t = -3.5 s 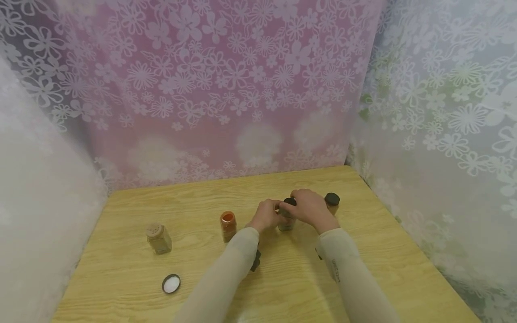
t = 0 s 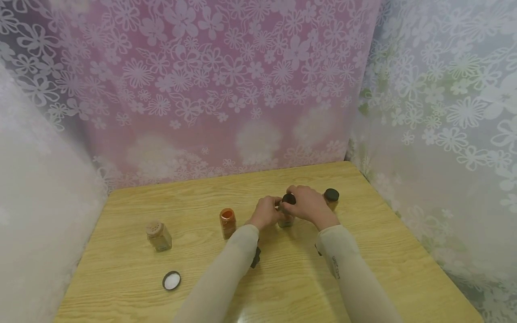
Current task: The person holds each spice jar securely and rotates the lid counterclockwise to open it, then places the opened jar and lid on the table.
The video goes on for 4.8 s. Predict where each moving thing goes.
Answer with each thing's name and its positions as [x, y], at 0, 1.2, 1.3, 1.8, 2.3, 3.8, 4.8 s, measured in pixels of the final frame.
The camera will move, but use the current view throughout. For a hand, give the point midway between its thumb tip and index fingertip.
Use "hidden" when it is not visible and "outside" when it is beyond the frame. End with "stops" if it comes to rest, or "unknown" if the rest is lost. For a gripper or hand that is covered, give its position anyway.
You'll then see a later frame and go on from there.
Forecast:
black jar lid with white liner: [289, 198] [289, 199] [289, 200] [289, 200] [290, 200] [296, 214] [300, 227]
right hand: [290, 199] [290, 199] [290, 199] [289, 200] [291, 200] [298, 212] [301, 226]

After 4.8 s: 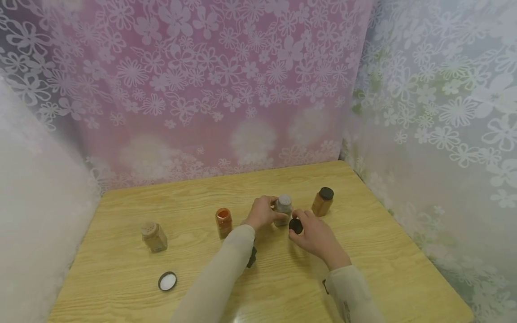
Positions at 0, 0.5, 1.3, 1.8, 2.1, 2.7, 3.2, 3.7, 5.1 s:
black jar lid with white liner: [296, 225] [296, 232] [298, 237] [297, 240] [297, 242] [298, 244] [299, 248] stops
left hand: [290, 208] [290, 207] [291, 208] [290, 208] [290, 208] [291, 208] [291, 208] [291, 208] [282, 227]
right hand: [297, 224] [297, 230] [300, 238] [300, 243] [300, 245] [302, 246] [304, 250] stops

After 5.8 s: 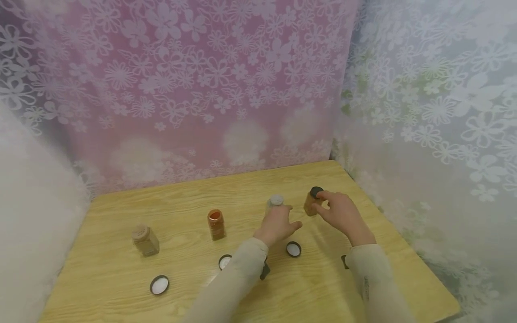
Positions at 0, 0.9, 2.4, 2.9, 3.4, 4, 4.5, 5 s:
left hand: [301, 216] [316, 201] stops
right hand: [319, 202] [322, 184] [318, 195] [319, 193] [318, 191] stops

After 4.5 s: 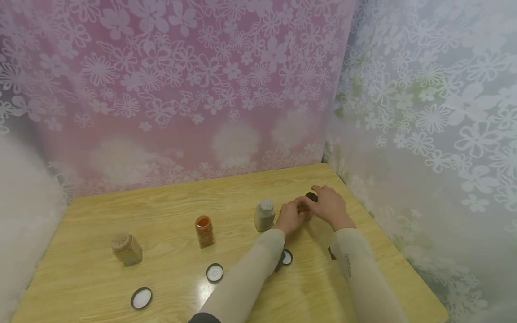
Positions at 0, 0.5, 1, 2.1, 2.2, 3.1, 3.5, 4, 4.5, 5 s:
right hand: [312, 193] [311, 193] [311, 194] [313, 196] [311, 194] [310, 197] [314, 195] [314, 197] [316, 198] [321, 203]

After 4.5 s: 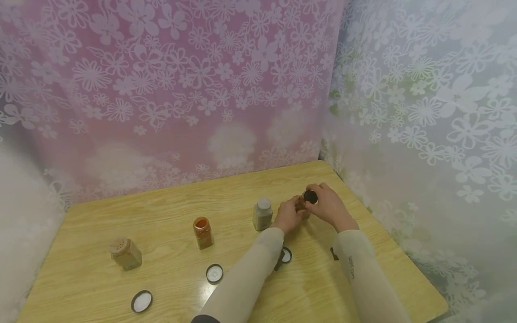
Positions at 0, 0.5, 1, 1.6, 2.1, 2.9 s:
black jar lid with white liner: [310, 196] [314, 202] [318, 212] [320, 226] [322, 231] [322, 236]
right hand: [312, 195] [317, 201] [319, 212] [324, 227] [327, 233] [326, 234]

